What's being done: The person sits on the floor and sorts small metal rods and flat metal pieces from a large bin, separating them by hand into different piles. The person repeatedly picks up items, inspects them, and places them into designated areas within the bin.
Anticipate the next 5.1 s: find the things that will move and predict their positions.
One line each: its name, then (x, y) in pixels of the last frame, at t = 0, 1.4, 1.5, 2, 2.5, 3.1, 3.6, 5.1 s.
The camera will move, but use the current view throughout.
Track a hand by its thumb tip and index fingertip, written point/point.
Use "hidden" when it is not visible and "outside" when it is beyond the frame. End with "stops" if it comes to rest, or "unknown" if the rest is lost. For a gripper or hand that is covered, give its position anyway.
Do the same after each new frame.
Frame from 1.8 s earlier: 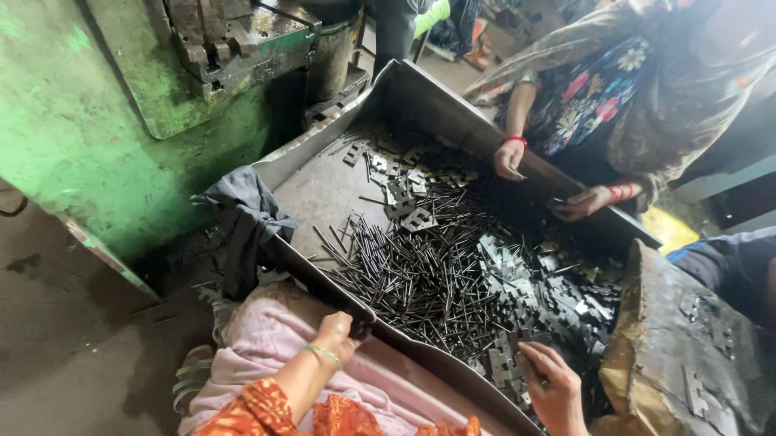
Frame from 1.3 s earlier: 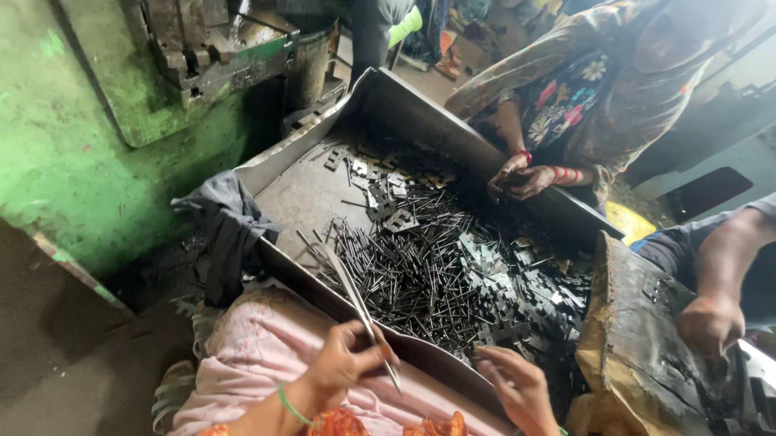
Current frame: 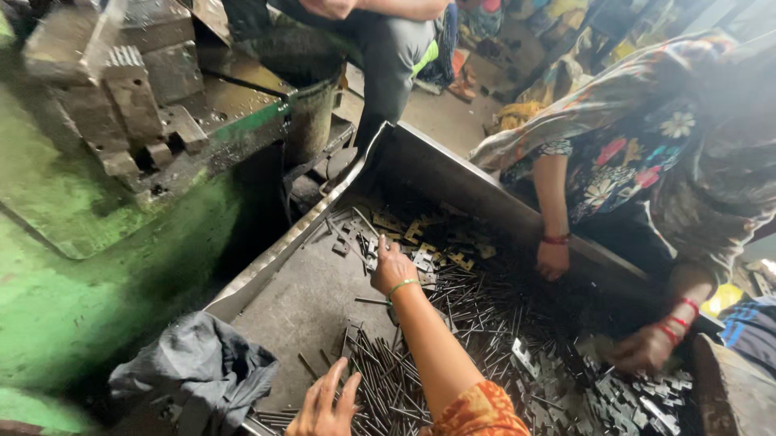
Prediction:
metal tongs: (361, 239) outside (434, 386) outside outside outside outside outside
left hand: (348, 407)/(355, 372) outside outside/(343, 434) outside outside outside outside outside
right hand: (371, 274)/(383, 230) outside outside/(480, 412) outside outside outside outside outside

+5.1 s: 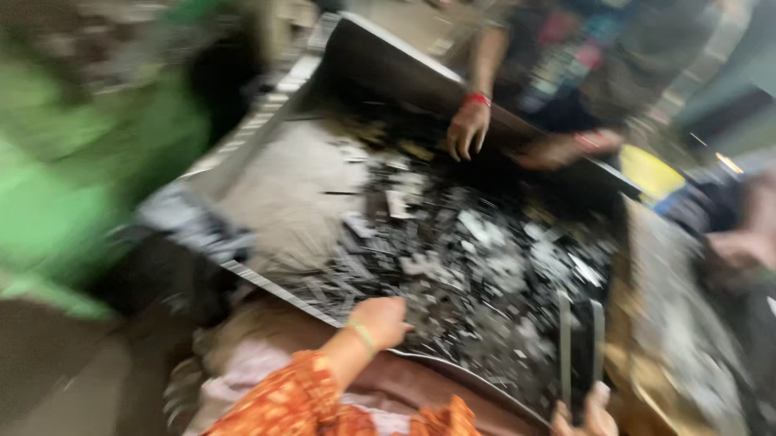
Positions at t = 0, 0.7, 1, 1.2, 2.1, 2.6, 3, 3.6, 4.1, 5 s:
metal tongs: (581, 357) (248, 265) (224, 289) stops
notched metal hinge plate: hidden hidden hidden hidden (461, 330) (466, 362) (460, 335) (517, 318) (628, 360) (628, 360)
left hand: (408, 329)/(394, 316) (399, 316)/(401, 301) (384, 309)/(386, 295) (359, 269)/(364, 269) (400, 293)/(397, 286) (409, 312)/(396, 303) (411, 277)/(410, 281) (399, 331)/(391, 310) (417, 335)/(414, 327) (401, 311)/(407, 301)
right hand: (546, 382)/(578, 353) (247, 305)/(253, 251) (408, 307)/(417, 274) (483, 355)/(490, 332) (458, 345)/(462, 339) (458, 362)/(466, 355) (465, 347)/(469, 332) (527, 337)/(529, 323) (544, 343)/(538, 331) (478, 366)/(480, 358)

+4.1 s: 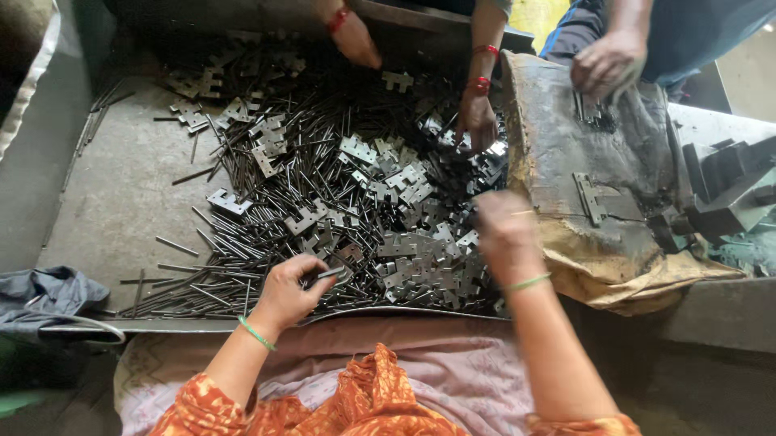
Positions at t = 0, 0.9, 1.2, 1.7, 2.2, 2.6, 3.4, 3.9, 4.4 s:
notched metal hinge plate: hidden (440, 273) (433, 254) (349, 259) (565, 174) (581, 193) stops
notched metal hinge plate: hidden hidden hidden hidden hidden hidden (431, 269) (441, 234) (476, 208)
left hand: (335, 278)/(329, 270) (299, 259)/(302, 243) (317, 271)/(329, 257) (341, 226)/(361, 228) (308, 214)/(324, 189) (319, 211)/(329, 188) (363, 233)/(362, 225) (360, 196)/(363, 194) (371, 245)/(347, 232)
right hand: (494, 220)/(483, 209) (431, 276)/(430, 266) (442, 258)/(444, 243) (361, 275)/(353, 239) (569, 194)/(574, 156) (403, 235)/(400, 215) (436, 276)/(431, 261) (440, 239)/(445, 216) (474, 221)/(473, 195)

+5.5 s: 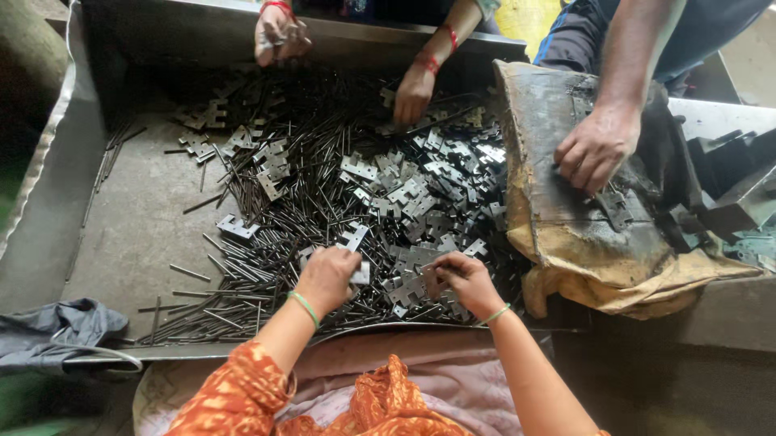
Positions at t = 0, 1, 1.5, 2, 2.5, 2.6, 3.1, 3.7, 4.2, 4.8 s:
notched metal hinge plate: (433, 279) (403, 263) (493, 233) (590, 202) (590, 202) (590, 202) hidden hidden hidden hidden
notched metal hinge plate: hidden hidden hidden hidden (427, 263) (436, 270) (427, 257) (560, 195) (595, 207) (595, 207)
left hand: (354, 276)/(359, 260) (385, 247)/(377, 231) (320, 270)/(293, 250) (359, 277)/(356, 256) (365, 268)/(351, 253) (373, 296)/(354, 280) (346, 248)/(353, 250) (334, 277)/(334, 242) (340, 245)/(343, 238) (322, 214)/(325, 201)
right hand: (432, 268)/(427, 263) (413, 280)/(407, 250) (562, 210)/(571, 168) (424, 265)/(416, 244) (424, 267)/(424, 259) (431, 272)/(431, 263) (428, 264)/(430, 240) (560, 204)/(560, 184) (445, 268)/(425, 251) (436, 277)/(425, 264)

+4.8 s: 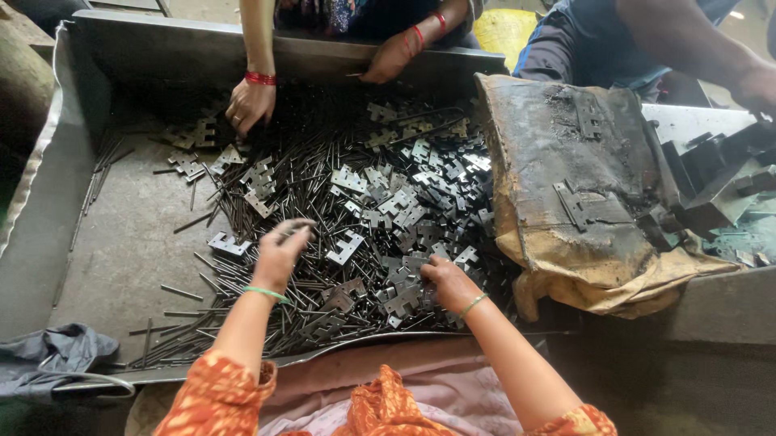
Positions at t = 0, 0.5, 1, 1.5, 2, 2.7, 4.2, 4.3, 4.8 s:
notched metal hinge plate: hidden (428, 275) (424, 274) (402, 261) (505, 208) (582, 209) hidden hidden hidden
shiny notched hinge plate: (344, 247) (344, 247) (344, 247) (344, 247) (344, 247) (342, 268) (372, 301) (384, 298) (514, 197)
left hand: (316, 228)/(319, 215) (337, 242)/(335, 233) (340, 230)/(338, 235) (333, 247)/(345, 245) (360, 271)/(358, 242) (329, 258)/(329, 242) (374, 261)/(396, 258) (373, 261)/(401, 260) (378, 289)/(361, 269)
right hand: (430, 285)/(419, 272) (425, 274)/(425, 265) (429, 261)/(427, 257) (402, 278)/(402, 244) (519, 220)/(520, 198) (441, 260)/(439, 241) (419, 299)/(401, 291) (414, 302)/(393, 290) (518, 214)/(518, 194)

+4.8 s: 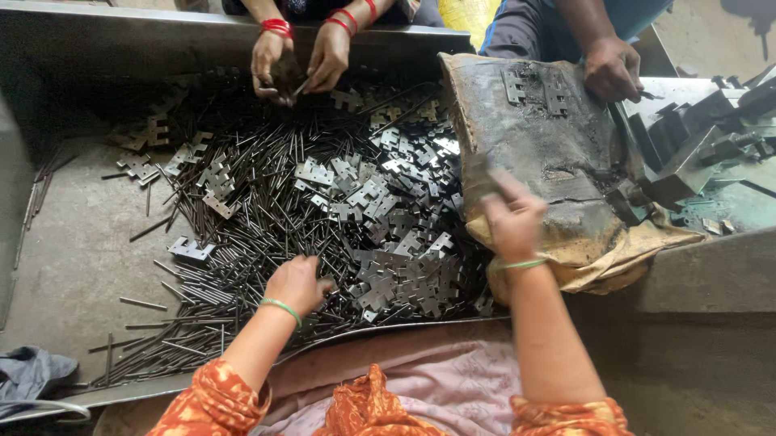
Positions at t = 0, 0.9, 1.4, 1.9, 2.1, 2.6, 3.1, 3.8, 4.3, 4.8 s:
shiny notched hinge plate: (478, 179) (556, 182) hidden hidden hidden hidden hidden hidden hidden hidden
notched metal hinge plate: hidden hidden (405, 258) (309, 301) (321, 292) (380, 269) (316, 288) (461, 227) (550, 189) (550, 189)
notched metal hinge plate: hidden (264, 250) (309, 265) (306, 306) (318, 311) (310, 309) (311, 292) (316, 304) (307, 299) (282, 307)
left hand: (346, 282)/(328, 263) (280, 218)/(286, 206) (312, 252)/(309, 245) (305, 262)/(336, 254) (296, 256)/(333, 251) (305, 264)/(310, 266) (293, 244)/(329, 255) (319, 302)/(303, 287) (317, 291)/(307, 274) (288, 298)/(280, 288)
right hand: (483, 196)/(482, 176) (384, 288)/(382, 269) (406, 271)/(404, 259) (331, 311)/(316, 303) (339, 294)/(334, 275) (385, 270)/(384, 254) (340, 292)/(331, 263) (512, 195)/(507, 169) (382, 291)/(378, 285) (342, 271)/(328, 252)

